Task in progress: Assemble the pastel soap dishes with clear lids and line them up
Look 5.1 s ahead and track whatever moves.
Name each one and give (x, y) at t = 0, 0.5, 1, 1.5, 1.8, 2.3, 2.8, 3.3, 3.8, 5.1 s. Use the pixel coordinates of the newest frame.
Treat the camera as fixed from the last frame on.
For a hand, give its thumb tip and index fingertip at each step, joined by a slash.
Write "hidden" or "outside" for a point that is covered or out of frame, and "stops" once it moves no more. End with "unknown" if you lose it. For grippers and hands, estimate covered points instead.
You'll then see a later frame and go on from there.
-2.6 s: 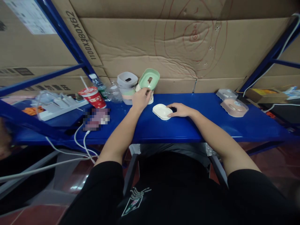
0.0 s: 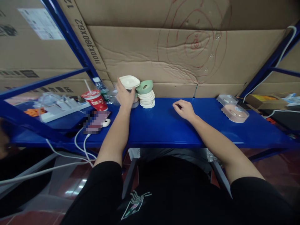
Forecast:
green slotted soap dish: (145, 86) (145, 86) (145, 86) (145, 85) (147, 86) (127, 77) (135, 80) (134, 79) (127, 71) (135, 79)
cream soap dish base: (129, 82) (131, 80) (153, 84) (173, 102) (169, 110) (168, 111) (168, 111) (168, 111) (168, 110) (147, 84)
lavender slotted soap dish: (130, 84) (130, 84) (130, 84) (130, 84) (130, 84) (130, 84) (129, 83) (128, 82) (127, 81) (124, 86)
left hand: (135, 88)/(121, 77) (135, 87)/(124, 78) (155, 92)/(148, 88) (156, 95)/(151, 89) (147, 93)/(145, 90) (134, 83)/(129, 79) (138, 87)/(126, 77) (138, 87)/(127, 79) (132, 84)/(121, 80) (131, 87)/(125, 80)
right hand: (174, 105)/(172, 107) (174, 106)/(172, 108) (173, 107)/(171, 105) (174, 107)/(174, 102) (170, 115)/(171, 109) (175, 114)/(169, 112) (169, 119)/(168, 114) (169, 118)/(168, 114) (171, 116)/(170, 115) (152, 91)/(151, 91)

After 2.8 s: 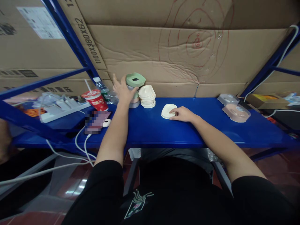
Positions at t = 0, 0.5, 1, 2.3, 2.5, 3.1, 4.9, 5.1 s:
green slotted soap dish: (135, 79) (135, 78) (127, 70) (135, 79) (136, 80) (132, 78) (129, 76) (128, 77)
cream soap dish base: (169, 111) (169, 111) (169, 110) (150, 85) (145, 88) stops
lavender slotted soap dish: (131, 82) (129, 81) (128, 80) (125, 86) (123, 85) (118, 87) hidden hidden
left hand: (139, 87)/(127, 77) (139, 87)/(128, 79) (133, 84)/(122, 80) (132, 87)/(126, 80) (132, 88)/(126, 80) (135, 88)/(123, 79) unknown
right hand: (170, 119)/(169, 114) (170, 118)/(169, 114) (172, 116)/(171, 115) (153, 91)/(152, 90) (148, 92)/(148, 91) (139, 89)/(136, 78) (139, 81)/(132, 78) (135, 81)/(129, 80)

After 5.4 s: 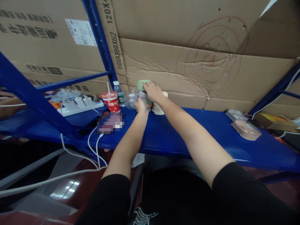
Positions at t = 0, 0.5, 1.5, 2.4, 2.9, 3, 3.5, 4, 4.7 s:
green slotted soap dish: (143, 84) (150, 86) stops
clear soap dish lid: (247, 128) (247, 128) hidden (187, 116) (186, 115) (186, 114) (117, 82) (129, 93) (133, 98)
pink slotted soap dish: (247, 130) (247, 130) hidden (184, 123) stops
right hand: (149, 90)/(142, 84) (169, 95)/(166, 87) unknown

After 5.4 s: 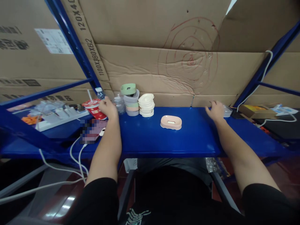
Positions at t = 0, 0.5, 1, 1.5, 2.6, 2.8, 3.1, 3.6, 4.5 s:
green slotted soap dish: (128, 89) (128, 89) (128, 89) (128, 89) (128, 89) (128, 89) (128, 89) (142, 98) (134, 93)
pink slotted soap dish: (171, 122) (171, 122) (169, 121) (167, 114) (104, 88) (114, 87) (126, 86) (139, 88) (137, 86)
cream soap dish base: hidden hidden (169, 125) (169, 125) (163, 123) (165, 122) (166, 121) (166, 121) (168, 116)
right hand: (206, 107)/(209, 102) (186, 116)/(187, 106) (173, 131)/(171, 117) (172, 127)/(176, 105) (175, 127)/(171, 124) (174, 127)/(172, 124) (174, 126)/(172, 124) (175, 126)/(172, 124) (173, 122)/(173, 120)

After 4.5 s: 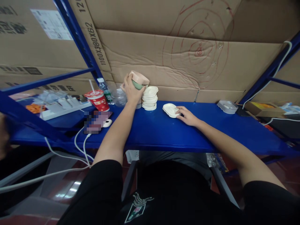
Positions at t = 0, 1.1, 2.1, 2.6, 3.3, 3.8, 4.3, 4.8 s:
green slotted soap dish: (137, 84) (132, 88) (130, 83) (139, 114) (140, 118) stops
pink slotted soap dish: (140, 78) (134, 80) (128, 76) (137, 107) (141, 113) stops
cream soap dish base: (171, 111) (148, 91) stops
clear soap dish lid: (228, 106) (228, 106) (228, 106) (228, 106) (214, 103) (185, 108) (177, 111) (180, 103)
lavender slotted soap dish: (227, 108) (227, 108) (227, 108) (227, 108) (214, 105) (184, 110) (177, 114) (176, 114)
left hand: (145, 88)/(133, 74) (144, 90)/(126, 75) (136, 82)/(120, 67) (133, 112)/(132, 102) (137, 107)/(131, 99) (178, 117)/(179, 102) (174, 118)/(172, 104) (171, 105)/(173, 100)
right hand: (176, 117)/(176, 115) (147, 96)/(150, 85) (159, 102)/(162, 89) (203, 101)/(210, 93) (208, 108)/(215, 104) (186, 113)/(187, 107) (179, 117)/(178, 107) (192, 102)/(184, 102)

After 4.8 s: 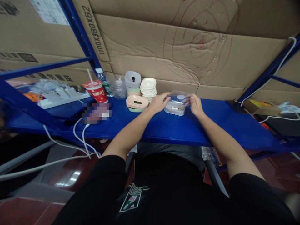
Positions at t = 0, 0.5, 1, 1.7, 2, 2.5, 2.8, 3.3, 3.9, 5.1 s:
clear soap dish lid: (179, 97) (114, 65) (116, 83) (119, 82) stops
lavender slotted soap dish: (175, 108) (175, 108) (175, 108) (173, 105) (178, 101) (156, 93) (138, 96) (137, 100) stops
cream soap dish base: hidden hidden hidden (173, 111) (173, 111) (173, 111) (173, 110) (173, 108) (156, 77) (148, 80)
left hand: (170, 99)/(172, 95) (129, 74)/(128, 74) (108, 73)/(124, 81) (168, 111)/(169, 99) (169, 104)/(169, 100) (145, 85)/(147, 89) (127, 90)/(126, 94) (129, 94)/(126, 94) (127, 83)/(125, 81) (132, 80)/(133, 80)
right hand: (191, 97)/(183, 97) (188, 98)/(187, 94) (178, 110)/(179, 101) (177, 109)/(177, 101) (190, 96)/(182, 101) (183, 100)/(182, 100) (178, 112)/(178, 104) (177, 116)/(176, 106) (153, 80)/(159, 75) (162, 99)/(164, 91)

